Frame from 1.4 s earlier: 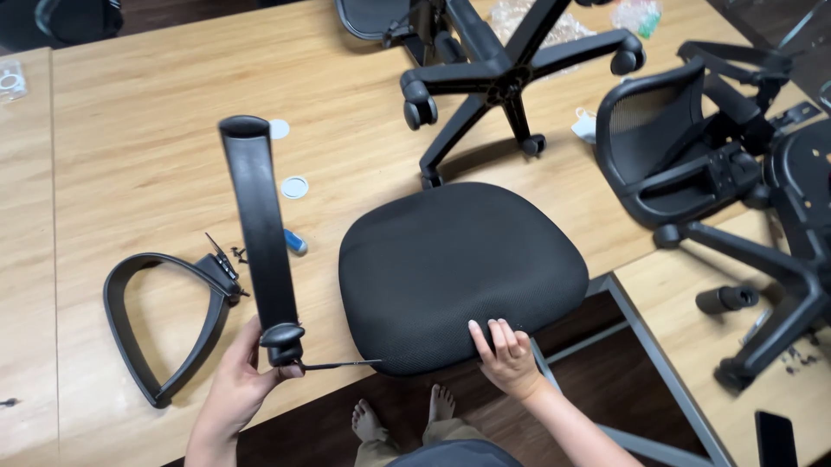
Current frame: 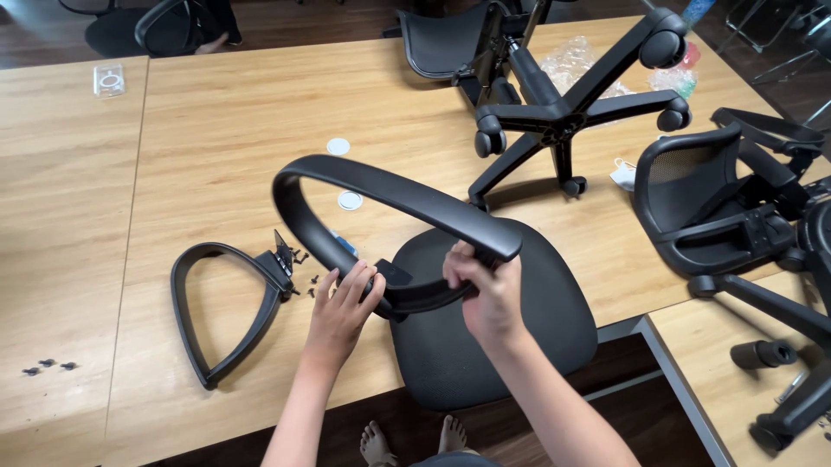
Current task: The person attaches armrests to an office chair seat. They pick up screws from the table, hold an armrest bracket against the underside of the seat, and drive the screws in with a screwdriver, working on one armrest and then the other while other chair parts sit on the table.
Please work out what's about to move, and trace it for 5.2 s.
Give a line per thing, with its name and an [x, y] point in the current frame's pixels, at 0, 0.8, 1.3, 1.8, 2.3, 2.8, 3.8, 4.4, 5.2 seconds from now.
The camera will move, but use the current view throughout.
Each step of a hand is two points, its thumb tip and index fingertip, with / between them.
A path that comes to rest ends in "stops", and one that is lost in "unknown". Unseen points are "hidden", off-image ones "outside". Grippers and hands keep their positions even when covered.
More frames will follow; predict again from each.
black loop armrest with metal bracket: [390, 233] [408, 241] [406, 210] [414, 224] [401, 188] [377, 154] [360, 145] [387, 166] [382, 183]
black loop armrest with metal bracket: [227, 309] [227, 309] [227, 309] [227, 309] [227, 309] [217, 312] [252, 223] [253, 226] [300, 193]
left hand: [358, 297]/[380, 279] [429, 296]/[427, 292] [469, 275]/[447, 255] [388, 272]/[374, 241] [214, 334]/[187, 342] [184, 356]/[164, 359] [290, 263]/[247, 258] [293, 273]/[244, 272] [332, 247]/[287, 238]
right hand: [451, 262]/[465, 261] [429, 163]/[422, 150] [421, 224]/[427, 221] [421, 242]/[424, 227] [415, 201]/[424, 193] [387, 167]/[395, 163] [368, 137]/[377, 138] [413, 155]/[425, 154] [409, 188]/[421, 182]

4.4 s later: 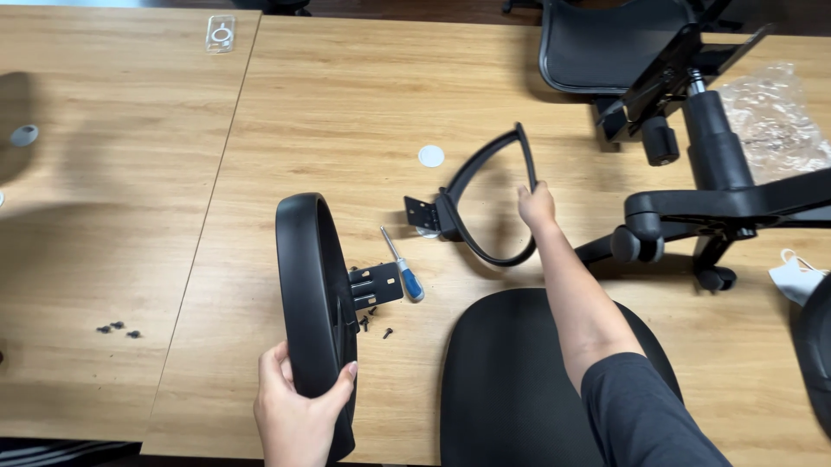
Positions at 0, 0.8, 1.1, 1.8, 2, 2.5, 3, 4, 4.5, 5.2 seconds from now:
black loop armrest with metal bracket: [487, 198] [475, 216] [483, 214] stops
black loop armrest with metal bracket: [317, 318] [403, 278] [418, 322] outside outside outside outside hidden outside outside
black padded chair seat: [558, 392] [558, 392] [548, 409] [548, 417] [548, 428] outside outside outside [598, 418] [559, 402]
left hand: [352, 364]/[300, 344] [404, 345]/[355, 316] [416, 358]/[370, 325] outside/[412, 437] outside/[415, 464] outside outside outside outside/[295, 415] [366, 452]/[311, 405]
right hand: [520, 185]/[535, 185] [504, 221]/[520, 215] [479, 321]/[482, 303] outside/[518, 443] outside/[518, 461] outside outside/[535, 461] [703, 403]/[679, 379] [675, 285]/[653, 279] [566, 260]/[566, 271]

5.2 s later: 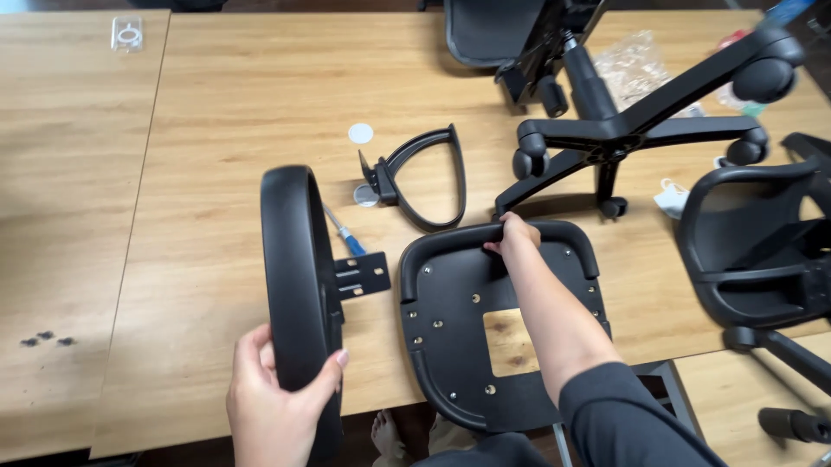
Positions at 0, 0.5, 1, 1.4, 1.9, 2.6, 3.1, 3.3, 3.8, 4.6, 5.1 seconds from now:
black loop armrest with metal bracket: [301, 298] [334, 328] [345, 331] [350, 336] [350, 337] [393, 254] [366, 296] [361, 317] [364, 338] [378, 329] [382, 312]
black padded chair seat: [504, 324] [500, 314] [501, 317] [502, 319] [510, 318] [510, 318] [510, 318] [510, 318] [504, 321] [502, 312] [512, 310]
left hand: [339, 352]/[288, 326] [363, 375]/[317, 348] [376, 372]/[330, 346] [383, 371]/[338, 353] [347, 344]/[333, 333] [396, 344]/[379, 276] [413, 333]/[391, 324] [375, 333]/[375, 326] [378, 338]/[379, 339] [422, 350]/[399, 331] [434, 327]/[406, 315]
right hand: [502, 214]/[503, 225] [496, 208]/[497, 231] [482, 225]/[496, 224] [457, 249]/[465, 227] [453, 264]/[442, 230] [389, 274]/[380, 275] [384, 226]/[370, 258] [420, 283]/[428, 278] [431, 272]/[424, 239] [461, 246]/[449, 217] [464, 250]/[450, 219]

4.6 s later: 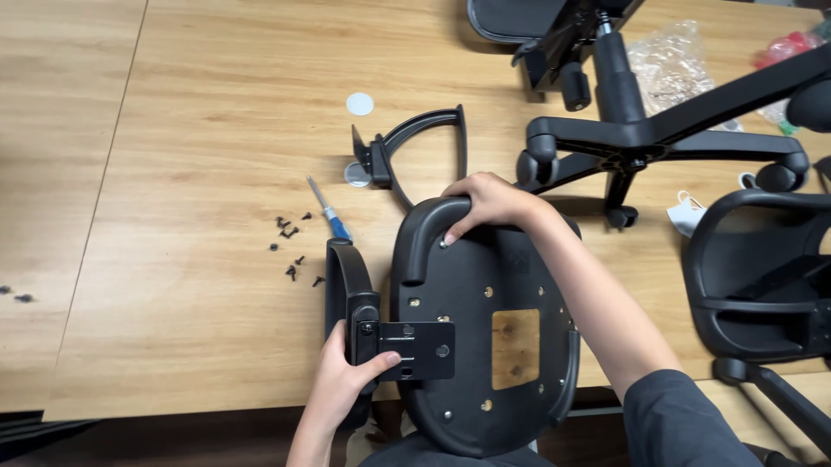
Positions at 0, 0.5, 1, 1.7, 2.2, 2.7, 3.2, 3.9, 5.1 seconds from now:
black loop armrest with metal bracket: [352, 324] [358, 307] [354, 308] [354, 309] [371, 308] [363, 307] [354, 302] [360, 306] [363, 320]
black padded chair seat: [486, 324] [496, 325] [502, 327] [497, 325] [502, 325] [493, 287] [485, 270] [487, 321] [504, 325]
small black screw: [306, 215] [306, 215] [306, 215] [306, 215] [306, 215] [312, 217] [316, 219] hidden [446, 303]
left hand: [395, 353]/[375, 327] [412, 329]/[385, 311] [403, 330]/[382, 308] [403, 325]/[382, 303] [437, 328]/[405, 308] [446, 324]/[403, 306] [439, 319]/[398, 302] [430, 320]/[397, 301] [428, 326]/[401, 314]
right hand: [452, 243]/[444, 209] [454, 250]/[445, 211] [456, 249]/[446, 212] [456, 242]/[445, 203] [380, 214]/[390, 191] [330, 221]/[328, 217] [326, 228]/[320, 220] [401, 236]/[409, 226] [453, 303]/[446, 304]

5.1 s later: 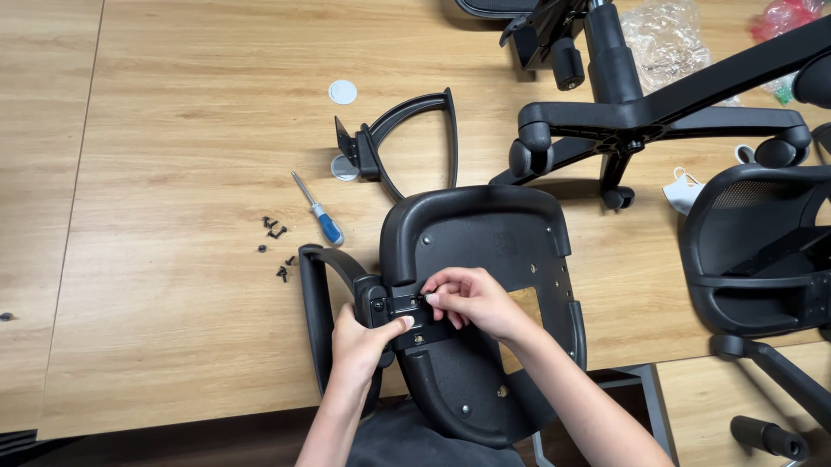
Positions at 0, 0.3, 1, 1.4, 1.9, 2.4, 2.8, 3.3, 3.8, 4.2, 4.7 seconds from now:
small black screw: [423, 297] [423, 301] [443, 315] stops
right hand: [431, 295]/[424, 296] [432, 301]/[424, 299] [455, 316]/[448, 312] [448, 319]/[440, 313] [436, 322]/[455, 320] [443, 325]/[450, 314] [439, 324]/[454, 318] [451, 325]/[449, 312] [438, 333]/[452, 314] [440, 326]/[449, 319] [445, 329]/[442, 314]

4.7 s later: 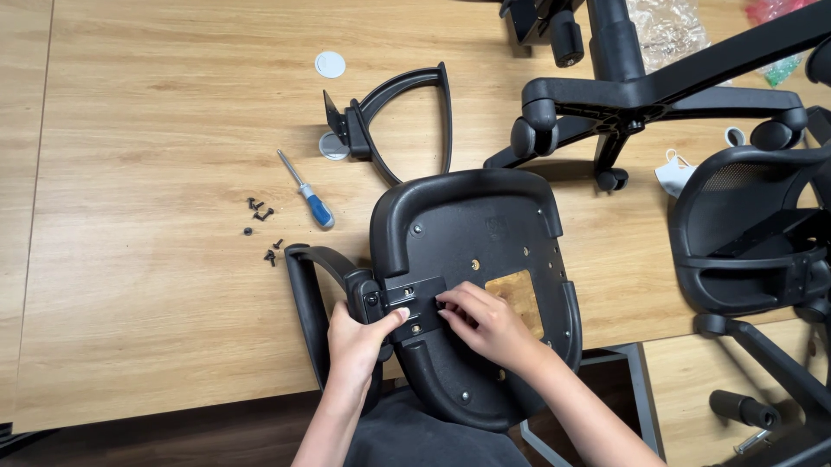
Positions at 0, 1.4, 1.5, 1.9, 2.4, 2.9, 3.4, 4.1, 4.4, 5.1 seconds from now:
black loop armrest with metal bracket: [328, 314] [338, 304] [336, 307] [336, 302] [348, 316] stops
blue-handled screwdriver: [306, 191] [306, 189] [296, 178] [471, 252] [544, 306] [542, 313] [537, 310] [525, 322] stops
left hand: [404, 309]/[374, 301] [425, 307]/[371, 296] [415, 307]/[373, 296] [408, 310]/[377, 299] stops
right hand: [443, 316]/[440, 301] [335, 212]/[328, 205] [310, 190]/[315, 193] [509, 276]/[499, 245] [565, 324]/[553, 303] [566, 330]/[553, 308] [563, 326]/[551, 305] [553, 337]/[541, 318] [556, 343]/[542, 323] [550, 344]/[538, 320]

